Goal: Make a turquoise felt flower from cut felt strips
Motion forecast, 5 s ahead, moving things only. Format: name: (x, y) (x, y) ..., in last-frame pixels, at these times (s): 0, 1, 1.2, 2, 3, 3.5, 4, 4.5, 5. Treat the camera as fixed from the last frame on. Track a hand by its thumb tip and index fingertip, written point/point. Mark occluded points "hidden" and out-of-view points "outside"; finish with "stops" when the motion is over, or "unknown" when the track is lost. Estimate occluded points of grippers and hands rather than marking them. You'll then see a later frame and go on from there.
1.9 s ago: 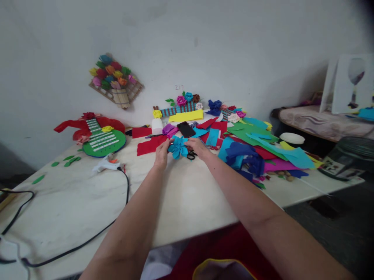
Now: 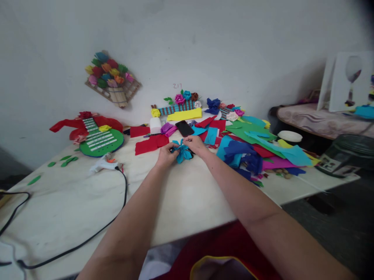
left hand: (180, 151)/(179, 148) (180, 152)/(185, 149) (180, 152)/(184, 149) (180, 152)/(185, 149) (180, 146)/(177, 145) (178, 146)/(174, 143) (180, 149)/(178, 142) (179, 150)/(177, 144) (180, 150)/(177, 138)

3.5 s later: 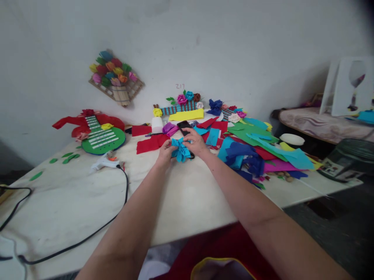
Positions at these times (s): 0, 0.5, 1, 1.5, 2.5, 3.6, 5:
turquoise felt flower: (181, 149) (181, 151) stops
left hand: (179, 146)/(176, 142) (181, 149)/(179, 142) (180, 150)/(178, 144) (182, 150)/(179, 138) (178, 149)/(178, 152) (183, 152)/(178, 148) (181, 153)/(180, 152)
right hand: (184, 143)/(182, 143) (184, 145)/(182, 144) (183, 148)/(182, 147) (184, 147)/(182, 148) (182, 152)/(180, 153) (183, 148)/(182, 149) (181, 149)/(180, 149)

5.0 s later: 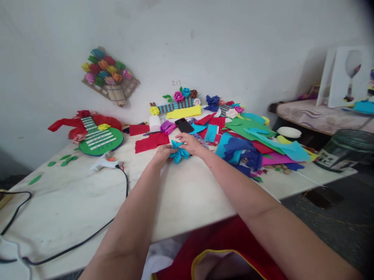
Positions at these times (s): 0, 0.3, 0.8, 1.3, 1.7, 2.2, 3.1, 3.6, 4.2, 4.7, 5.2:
turquoise felt flower: (179, 152) (177, 153) (178, 151) (179, 152) (179, 151) (179, 151) (184, 155) (182, 155) (182, 154) (175, 145) (174, 141)
left hand: (179, 151)/(178, 150) (178, 151)/(177, 150) (180, 150)/(178, 148) (182, 152)/(179, 150) (181, 152)/(180, 149) (180, 151)/(179, 149) (184, 156)/(183, 152) (183, 155)/(181, 152) (182, 153)/(183, 151) (175, 144)/(173, 143) (170, 146)/(171, 140)
right hand: (180, 147)/(178, 147) (179, 148)/(175, 147) (183, 146)/(179, 145) (180, 147)/(179, 147) (181, 148)/(180, 147) (181, 148)/(180, 149) (183, 150)/(187, 150) (182, 148)/(187, 148) unknown

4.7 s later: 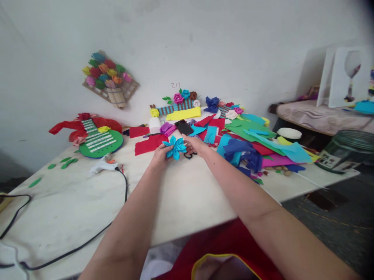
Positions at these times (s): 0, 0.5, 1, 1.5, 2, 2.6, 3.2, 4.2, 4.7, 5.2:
turquoise felt flower: (175, 147) (174, 142) (175, 141) (175, 140) (176, 141) (177, 142) (177, 143) (174, 146) (164, 141) (153, 140)
left hand: (175, 146)/(173, 145) (170, 148)/(171, 142) (172, 150)/(172, 141) (170, 146)/(167, 137) (170, 145)/(167, 145) (175, 148)/(170, 143) (174, 148)/(172, 142) (175, 146)/(172, 144) (165, 142)/(160, 141) (154, 142)/(150, 141)
right hand: (182, 136)/(183, 144) (178, 143)/(181, 146) (180, 143)/(180, 144) (182, 143)/(181, 142) unknown

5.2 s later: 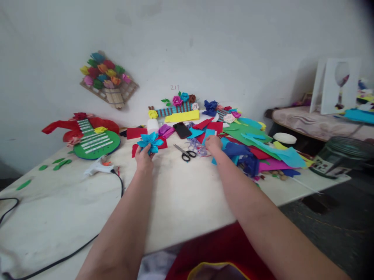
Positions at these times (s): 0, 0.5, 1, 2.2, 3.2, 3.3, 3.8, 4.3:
turquoise felt flower: (150, 142) (143, 145) (148, 146) (172, 140) (145, 141) (142, 141) (167, 141) (174, 143)
left hand: (152, 144)/(147, 143) (144, 146)/(140, 145) (146, 147)/(144, 146) (171, 140)/(171, 138) (142, 142)/(143, 140) (141, 143)/(141, 141) (164, 141)/(162, 142) (171, 142)/(170, 142)
right hand: (206, 142)/(205, 140) (186, 149)/(191, 147) (179, 153)/(181, 154) (207, 133)/(204, 130) (201, 141)/(197, 137) (200, 139)/(197, 139) (195, 138)/(193, 136) unknown

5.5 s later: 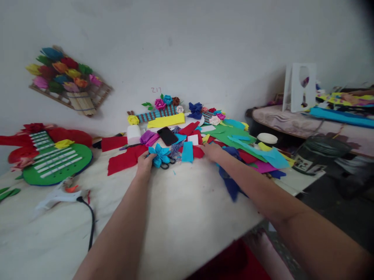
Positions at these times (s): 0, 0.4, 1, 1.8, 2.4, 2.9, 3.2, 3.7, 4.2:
turquoise felt flower: (160, 155) (159, 155) (160, 154) (168, 150) (157, 150) (155, 152) stops
thin wooden stick: hidden hidden hidden (209, 129) (191, 120) (191, 138) (193, 130) (184, 138) hidden
bunch of dark blue and turquoise felt scraps: (232, 165) (230, 165) (223, 159) stops
left hand: (157, 154)/(156, 153) (157, 154)/(157, 153) (158, 153)/(157, 153) (165, 151)/(164, 150) (154, 151)/(152, 151) (152, 152)/(150, 152) stops
right hand: (207, 155)/(202, 148) (212, 143)/(207, 139) unknown

